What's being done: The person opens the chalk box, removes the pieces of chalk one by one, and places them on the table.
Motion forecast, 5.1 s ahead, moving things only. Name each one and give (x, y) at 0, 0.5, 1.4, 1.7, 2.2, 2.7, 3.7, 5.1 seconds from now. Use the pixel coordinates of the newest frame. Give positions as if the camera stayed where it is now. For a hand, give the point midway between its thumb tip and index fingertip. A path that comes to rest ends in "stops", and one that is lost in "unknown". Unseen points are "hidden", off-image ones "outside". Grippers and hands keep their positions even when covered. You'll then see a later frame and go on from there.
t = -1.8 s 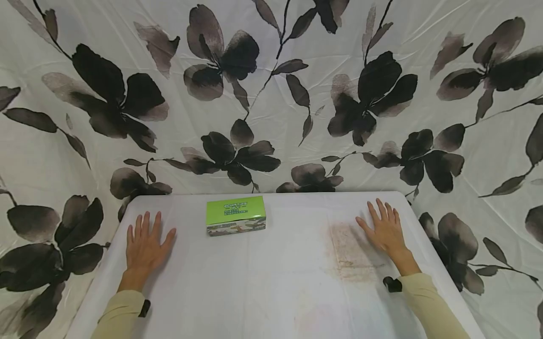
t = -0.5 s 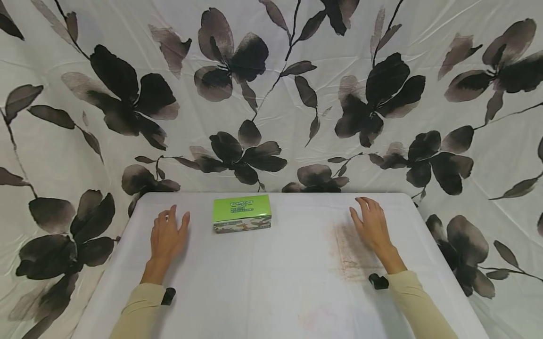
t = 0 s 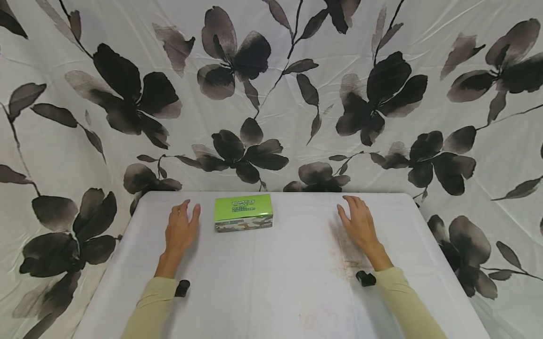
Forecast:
green chalk box: (243, 213) (243, 213) (245, 212) (249, 210) (259, 211) (267, 215) (274, 222) (281, 237)
left hand: (186, 202) (198, 203) (212, 200) (215, 199) (226, 202) (234, 204) (240, 212) (246, 225)
right hand: (332, 201) (317, 202) (296, 202) (289, 200) (282, 200) (285, 200) (291, 208) (300, 222)

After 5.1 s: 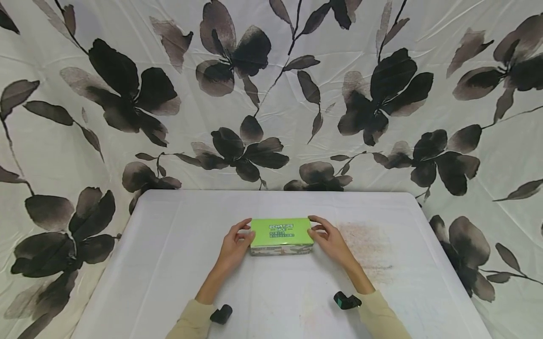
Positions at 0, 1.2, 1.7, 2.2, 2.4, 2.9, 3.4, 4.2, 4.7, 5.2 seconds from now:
left hand: (246, 225) (246, 226) (252, 232) stops
right hand: (300, 222) (301, 225) (294, 225) (278, 234) (276, 235) (277, 234) (278, 231) (296, 215) (302, 222) (303, 217)

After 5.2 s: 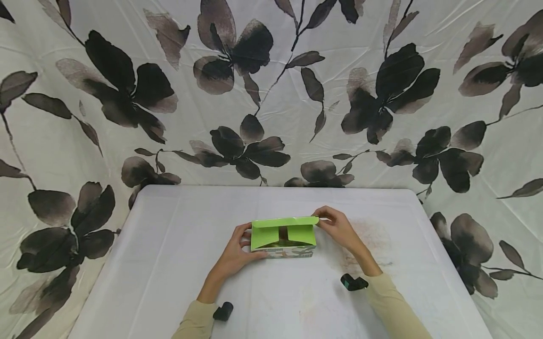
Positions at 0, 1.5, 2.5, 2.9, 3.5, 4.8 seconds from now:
left hand: (254, 237) (255, 236) (257, 236) (256, 238) (246, 237) (244, 249)
right hand: (305, 218) (301, 212) (297, 233) (297, 237) (307, 235) (312, 245)

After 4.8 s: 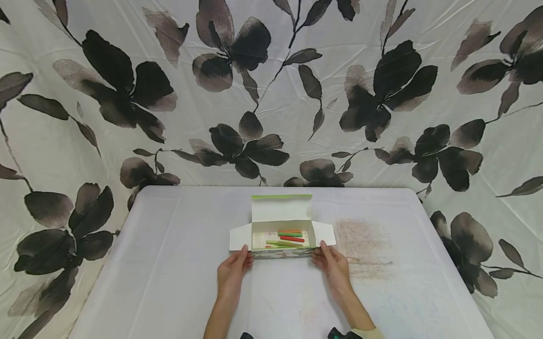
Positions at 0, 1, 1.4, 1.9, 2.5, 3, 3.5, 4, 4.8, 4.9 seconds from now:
left hand: (242, 247) (239, 243) (240, 230) (244, 226) stops
right hand: (310, 243) (310, 246) (306, 250) (301, 249) (295, 231) (282, 232) (274, 239) (276, 243) (282, 229) (285, 224)

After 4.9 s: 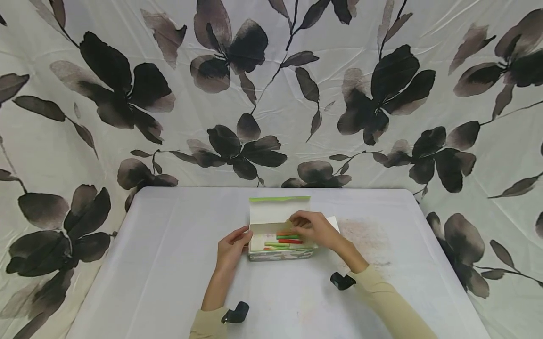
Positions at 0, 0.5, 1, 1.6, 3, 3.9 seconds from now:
yellow chalk stick: (293, 224) (311, 216) (330, 207) (347, 214) (344, 233) (342, 233)
right hand: (282, 225) (301, 211) (323, 200) (340, 207) (338, 221) (316, 209)

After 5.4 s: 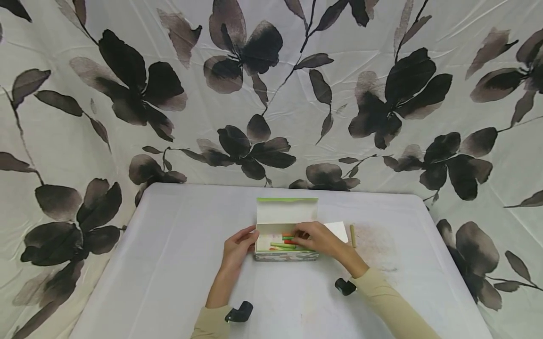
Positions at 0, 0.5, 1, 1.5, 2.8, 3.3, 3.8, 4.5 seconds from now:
red chalk stick: (294, 242) (294, 242) (293, 244) (293, 236) (355, 222) (368, 232) (363, 240) (361, 239)
right hand: (284, 239) (282, 242) (284, 243) (285, 237) (345, 219) (358, 228) (353, 236) (352, 231)

